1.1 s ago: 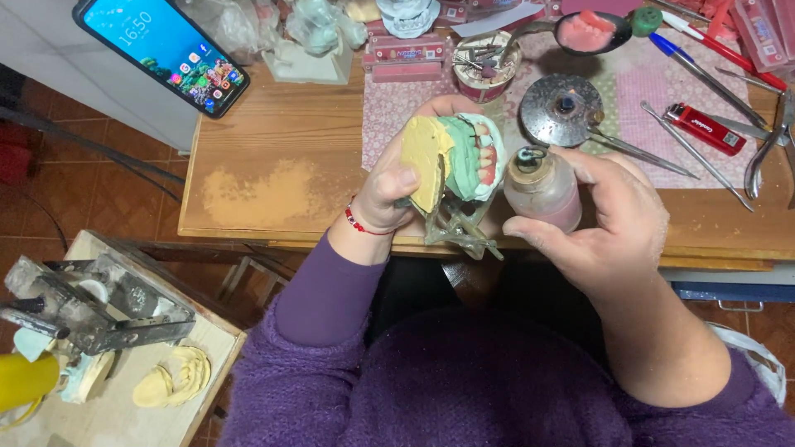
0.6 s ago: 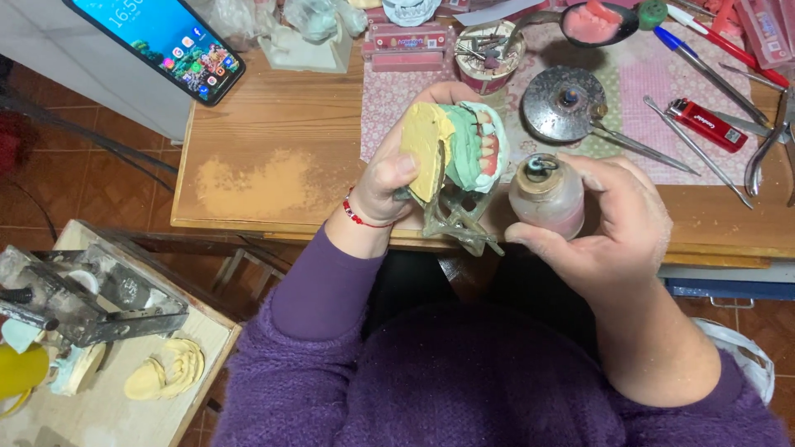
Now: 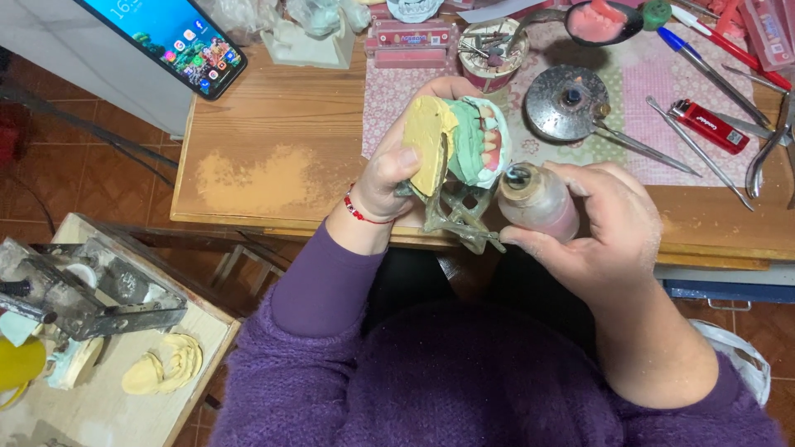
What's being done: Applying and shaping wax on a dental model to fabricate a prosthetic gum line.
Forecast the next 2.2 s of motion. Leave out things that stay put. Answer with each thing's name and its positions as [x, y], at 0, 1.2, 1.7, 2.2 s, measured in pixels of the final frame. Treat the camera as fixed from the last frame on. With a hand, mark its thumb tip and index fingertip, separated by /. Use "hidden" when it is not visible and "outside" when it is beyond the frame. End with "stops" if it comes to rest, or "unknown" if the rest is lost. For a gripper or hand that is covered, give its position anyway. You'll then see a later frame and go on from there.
yellow, green and white dental model on metal articulator: [456, 153] [453, 169] [448, 182] [473, 139]
translucent alcohol torch bottle: [537, 204] [609, 188] hidden hidden
left hand: [420, 160]/[474, 91] [411, 169]/[479, 103] [402, 171]/[483, 102] [470, 192]/[464, 63]
right hand: [500, 228]/[547, 172] [562, 224]/[632, 158] unknown

